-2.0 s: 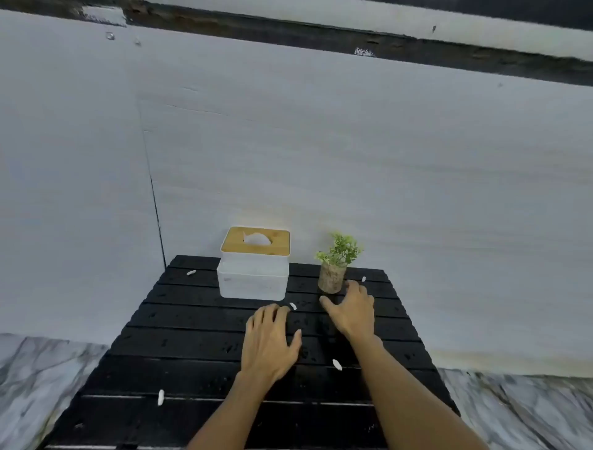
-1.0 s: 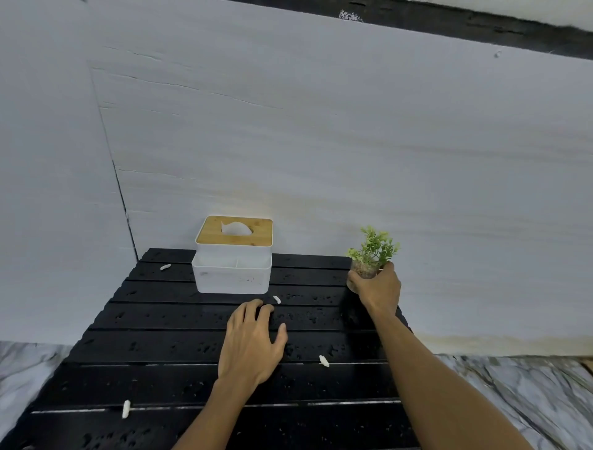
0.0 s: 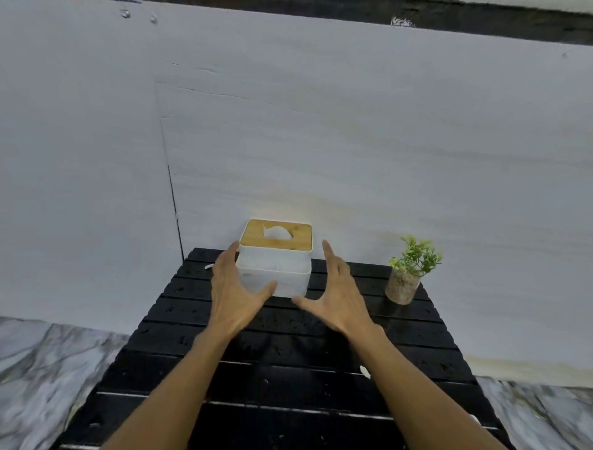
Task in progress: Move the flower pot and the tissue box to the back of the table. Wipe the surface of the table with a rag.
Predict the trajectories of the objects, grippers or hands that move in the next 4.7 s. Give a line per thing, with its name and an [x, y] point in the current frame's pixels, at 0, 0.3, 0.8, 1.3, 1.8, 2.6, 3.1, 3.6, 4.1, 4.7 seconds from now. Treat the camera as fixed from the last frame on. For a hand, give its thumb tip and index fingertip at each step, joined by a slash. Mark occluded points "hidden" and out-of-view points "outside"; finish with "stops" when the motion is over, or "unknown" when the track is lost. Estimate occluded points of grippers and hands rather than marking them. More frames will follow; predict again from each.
white tissue box with wooden lid: [275, 258] [274, 257] [280, 254] [331, 236] [339, 253] [336, 262] stops
left hand: [276, 287]/[237, 245] [272, 295]/[250, 242] [274, 290]/[260, 247] [322, 280]/[311, 235] [333, 291]/[323, 248] [332, 292]/[319, 253] [318, 301]/[297, 257] [322, 446]/[299, 385] outside outside
right hand: [292, 302]/[327, 243] [275, 296]/[298, 240] [279, 291]/[302, 245] [325, 276]/[357, 235] [339, 294]/[360, 253] [341, 298]/[359, 256] [345, 309]/[371, 263] [398, 426]/[415, 374] outside outside

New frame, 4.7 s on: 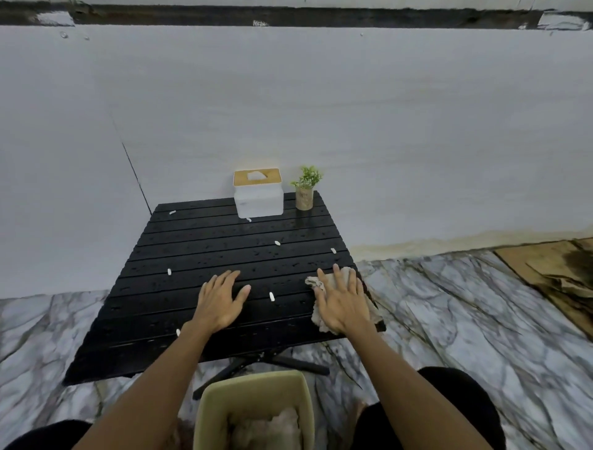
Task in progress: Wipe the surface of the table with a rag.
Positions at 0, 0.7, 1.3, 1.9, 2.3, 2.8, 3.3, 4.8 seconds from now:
grey rag: [338, 299] [312, 285] [336, 269] [337, 272] [294, 253] [318, 247] [296, 252] [264, 241]
small white scrap: [277, 243] [277, 243] [277, 243] [277, 243] [277, 243] [277, 243] [267, 263] [267, 265]
left hand: [247, 288]/[237, 273] [240, 273]/[235, 258] [237, 269]/[233, 256] [236, 260]/[233, 249] [233, 257]/[231, 249] [234, 255]/[231, 246] [232, 248]/[230, 240] [224, 245]/[219, 236]
right hand: [317, 290]/[322, 270] [295, 272]/[302, 255] [328, 254]/[344, 246] [328, 255]/[339, 246] [278, 238]/[283, 229] [305, 229]/[316, 222] [286, 235]/[290, 227] [257, 233]/[259, 225]

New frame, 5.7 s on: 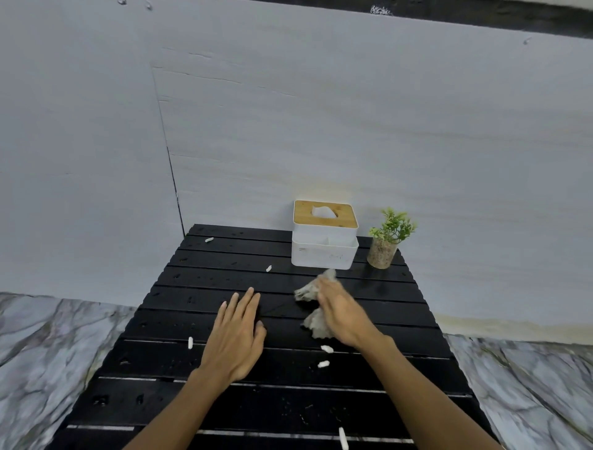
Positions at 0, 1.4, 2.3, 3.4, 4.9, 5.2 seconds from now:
small potted green plant: [385, 244] [385, 244] [385, 244] [391, 242] [348, 195] [349, 193]
grey rag: [321, 302] [346, 357] [396, 301] [407, 315] [365, 260] [378, 249]
small white scrap: [327, 349] [331, 395] [327, 395] hidden hidden hidden
left hand: [259, 324]/[256, 291] [277, 334]/[276, 306] [321, 308]/[318, 288] [400, 259]/[379, 248] [354, 219]/[327, 203] [355, 217]/[328, 200]
right hand: [318, 296]/[317, 280] [344, 348]/[329, 329] [396, 298]/[394, 299] [405, 303]/[403, 288] [360, 254]/[355, 255] [383, 242]/[383, 243]

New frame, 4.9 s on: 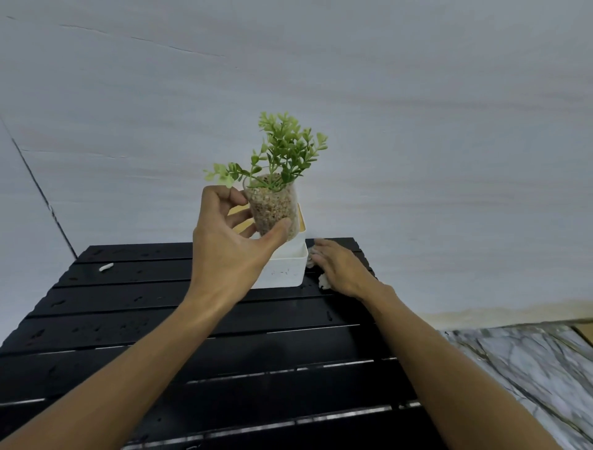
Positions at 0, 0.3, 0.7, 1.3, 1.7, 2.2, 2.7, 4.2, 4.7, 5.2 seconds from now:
small potted green plant: [274, 189] [274, 185] [274, 187] [283, 187] [289, 191] [323, 210] [348, 237] [342, 239] stops
white tissue box with wooden lid: [283, 257] [283, 257] [283, 257] [283, 257] [283, 257] [283, 257] [283, 257] [283, 257] [248, 246] [208, 216]
grey rag: [322, 269] [338, 254] [318, 253] [330, 271] [319, 279] [349, 320] [373, 310] [346, 340] [343, 334] [321, 313]
small white scrap: hidden [328, 265] [339, 284] [359, 322] [359, 322] [359, 322] [359, 322] hidden [341, 370] [337, 371]
left hand: [288, 224]/[246, 203] [289, 220]/[245, 199] [286, 222]/[243, 201] [294, 226]/[250, 204] [301, 230]/[258, 207] [337, 245]/[299, 225] [361, 261]/[333, 247] [231, 301]/[231, 267] [228, 282]/[236, 279] [196, 262]/[203, 254]
right hand: [315, 263]/[310, 264] [342, 245]/[342, 244] [311, 250]/[306, 248] [332, 259]/[321, 260] [314, 275]/[303, 261] [346, 306]/[332, 299] [373, 307]/[363, 291] [344, 322]/[337, 303] [343, 314]/[333, 299] [323, 288]/[319, 304]

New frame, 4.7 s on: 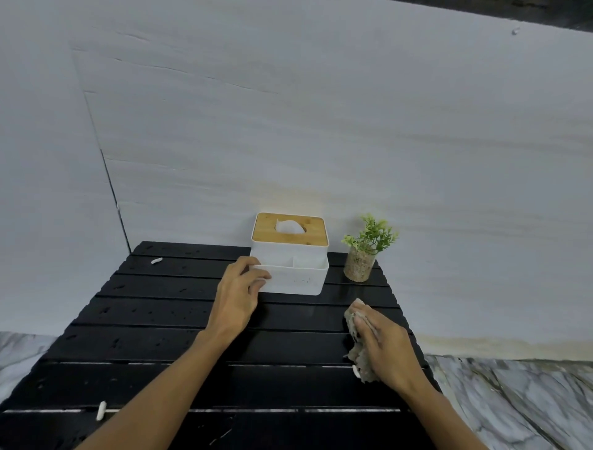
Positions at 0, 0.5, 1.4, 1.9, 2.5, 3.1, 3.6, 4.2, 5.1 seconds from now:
white tissue box with wooden lid: [289, 253] [273, 228] [217, 182] [226, 181] [237, 189] [274, 227] [286, 253] stops
grey rag: [359, 341] [340, 320] [290, 267] [233, 305] [237, 283] [321, 315] [352, 322] [346, 317] [236, 326]
small white scrap: [225, 295] [225, 295] [225, 295] [213, 309] [214, 325] [214, 325] [214, 325] [214, 325] [217, 335]
left hand: [261, 284]/[267, 281] [241, 263]/[247, 256] [196, 218]/[197, 206] [200, 221]/[201, 210] [206, 226]/[209, 217] [243, 261]/[250, 255] [257, 281]/[263, 277] [263, 282]/[259, 275] [75, 354]/[81, 328]
right hand: [360, 323]/[353, 308] [344, 298]/[339, 312] [285, 267]/[293, 262] [228, 298]/[221, 295] [229, 284]/[230, 271] [312, 300]/[301, 291] [346, 313]/[334, 300] [338, 319]/[337, 294] [228, 325]/[230, 312]

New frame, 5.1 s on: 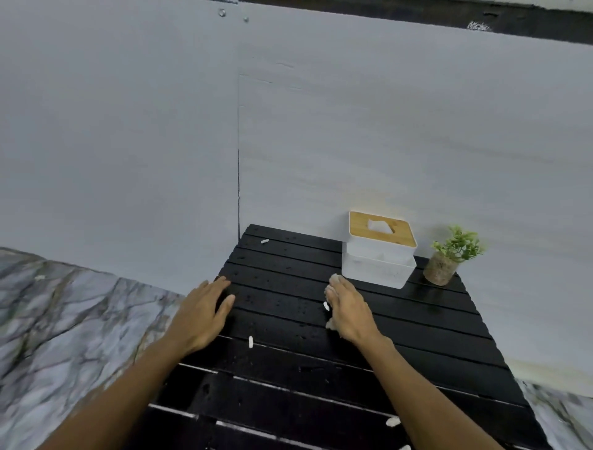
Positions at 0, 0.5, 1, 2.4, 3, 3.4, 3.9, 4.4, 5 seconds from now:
grey rag: [334, 302] [325, 284] [294, 300] [262, 250] [270, 241] [247, 245] [277, 249] [227, 276] [244, 272]
small white scrap: [265, 241] [265, 241] [265, 241] [246, 247] [243, 255] [243, 259] [243, 275] stops
small white scrap: [326, 305] [309, 323] [309, 323] [309, 323] [309, 323] [309, 323] [309, 323] hidden hidden
left hand: [231, 299]/[228, 282] [235, 297]/[233, 281] [242, 291]/[238, 271] [244, 286]/[237, 264] [244, 285]/[236, 264] [244, 286]/[236, 269] [238, 298]/[232, 278] [232, 320]/[229, 294] [226, 328]/[224, 308]
right hand: [329, 300]/[328, 290] [323, 266]/[323, 272] [285, 288]/[276, 283] [260, 249]/[254, 243] [268, 235]/[270, 235] [244, 243]/[238, 237] [277, 238]/[273, 249] [228, 281]/[216, 272] [240, 281]/[236, 276]

